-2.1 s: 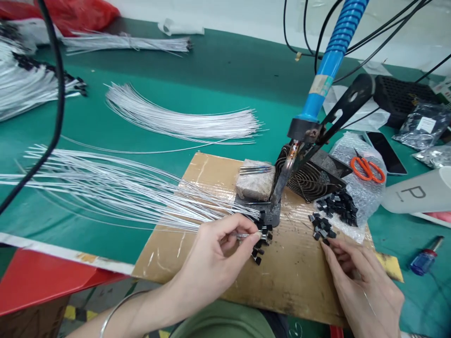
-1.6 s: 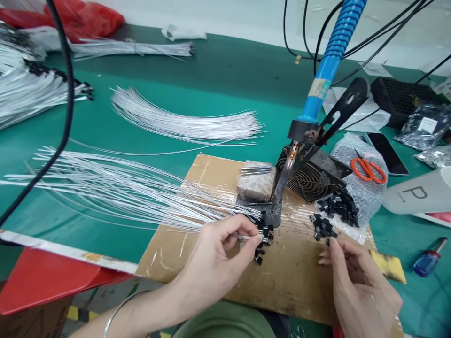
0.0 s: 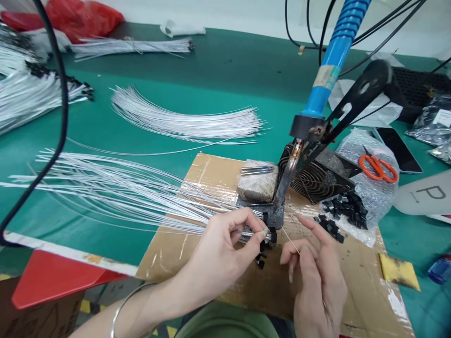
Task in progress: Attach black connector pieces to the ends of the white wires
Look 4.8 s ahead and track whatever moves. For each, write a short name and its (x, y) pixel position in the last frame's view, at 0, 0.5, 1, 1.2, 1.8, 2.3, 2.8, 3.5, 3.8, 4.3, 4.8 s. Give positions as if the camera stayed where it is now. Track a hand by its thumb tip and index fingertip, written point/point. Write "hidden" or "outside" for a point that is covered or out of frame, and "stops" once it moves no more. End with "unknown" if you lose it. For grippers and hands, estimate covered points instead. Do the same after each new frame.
thin silver solder wire: (299, 253) (305, 273) (310, 263) (311, 263) (312, 263) (313, 265) (311, 265) stops
white wire pair: (166, 207) (166, 203) stops
small black connector: (268, 235) (270, 225) (271, 218) stops
left hand: (268, 230)/(264, 241) (267, 221)/(263, 231) (269, 211)/(266, 219) (269, 209)/(266, 215) (269, 207)/(264, 216) (269, 210)/(265, 217) stops
right hand: (306, 240)/(298, 220) (292, 240)/(288, 260) (288, 229)/(289, 248) (287, 228)/(289, 247) (289, 227)/(291, 247) (289, 227)/(288, 245) (287, 228)/(289, 245) (286, 225)/(288, 244) stops

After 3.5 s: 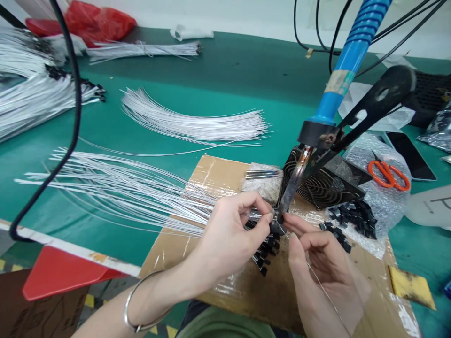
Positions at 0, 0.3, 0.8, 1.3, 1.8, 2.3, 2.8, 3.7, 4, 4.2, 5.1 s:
right hand: (291, 233)/(292, 253) (292, 234)/(293, 252) (292, 234)/(293, 253) (289, 235)/(291, 251) (291, 234)/(290, 251) (292, 234)/(291, 248) (288, 238)/(286, 249) (288, 236)/(290, 247) (286, 235)/(286, 246) stops

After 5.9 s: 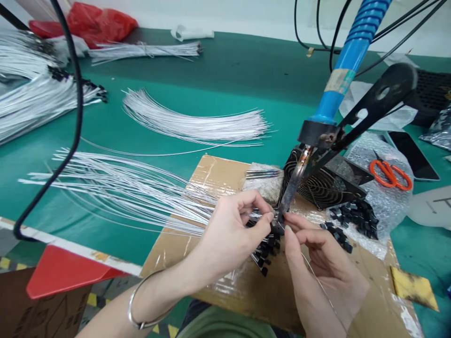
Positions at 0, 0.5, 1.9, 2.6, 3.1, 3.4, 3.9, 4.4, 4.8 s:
thin silver solder wire: (316, 279) (316, 279) (384, 274) (383, 274) (342, 284) (304, 293) (308, 301) (312, 291) (314, 283)
white wire pair: hidden hidden (154, 151) (140, 154) (87, 186) (151, 217) (153, 216) (153, 222) (157, 217)
left hand: (275, 215)/(270, 224) (275, 215)/(270, 223) (222, 145)/(223, 149) (213, 136)/(220, 137) (201, 207)/(190, 218) (222, 238)/(212, 250) (226, 249)/(214, 260) (266, 253)/(257, 265) (269, 245)/(261, 258)
right hand: (286, 232)/(287, 242) (286, 234)/(287, 244) (394, 261)/(374, 258) (385, 254)/(371, 257) (349, 265)/(328, 272) (267, 264)/(269, 282) (266, 266)/(272, 290) (316, 257)/(282, 265) (288, 253)/(277, 248)

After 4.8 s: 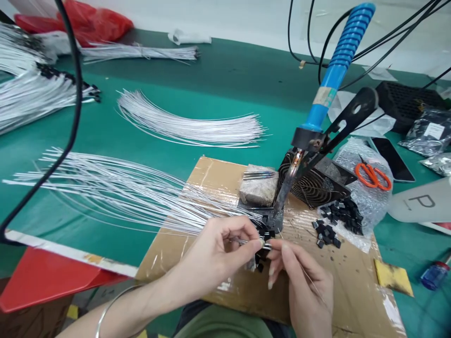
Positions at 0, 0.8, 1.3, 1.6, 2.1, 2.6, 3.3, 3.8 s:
right hand: (283, 247)/(272, 243) (275, 249)/(266, 250) (275, 248)/(265, 252) (275, 246)/(266, 248) (278, 245)/(268, 238) (276, 249)/(269, 251) (277, 248)/(270, 250) (275, 248)/(267, 247)

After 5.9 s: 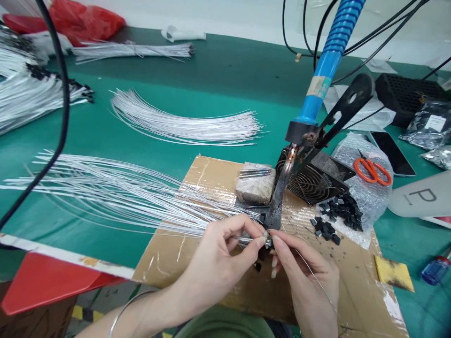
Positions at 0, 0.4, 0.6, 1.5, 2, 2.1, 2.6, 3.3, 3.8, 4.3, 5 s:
thin silver solder wire: (315, 277) (295, 252) (290, 252) (305, 264) (307, 264) (308, 264) (308, 267) stops
white wire pair: (162, 212) (163, 210) (163, 207) (163, 201) (163, 201) (162, 201) stops
small black connector: (268, 241) (268, 234) (267, 227) (269, 219) stops
left hand: (267, 237)/(265, 249) (265, 229)/(263, 238) (262, 223)/(261, 232) (265, 211)/(265, 219) stops
right hand: (272, 238)/(269, 233) (301, 239)/(292, 231) (295, 239)/(291, 265) (286, 228)/(286, 250) (286, 227)/(287, 247) (286, 227)/(287, 247) (284, 226)/(286, 247) (283, 227)/(285, 247) (283, 226)/(284, 245) (282, 226)/(284, 245) (281, 230)/(283, 244)

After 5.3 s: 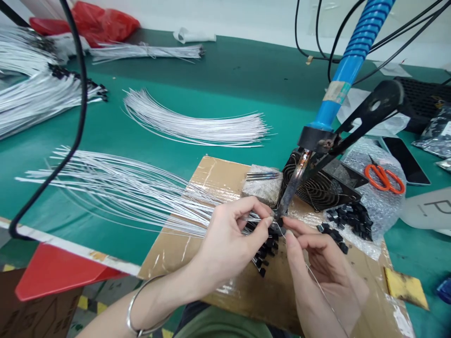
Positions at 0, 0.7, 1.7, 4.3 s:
left hand: (271, 218)/(271, 226) (271, 218)/(272, 228) (270, 221)/(273, 229) (227, 240)/(216, 244)
right hand: (290, 233)/(289, 250) (287, 235)/(288, 249) (287, 234)/(287, 245) (347, 265)/(331, 272)

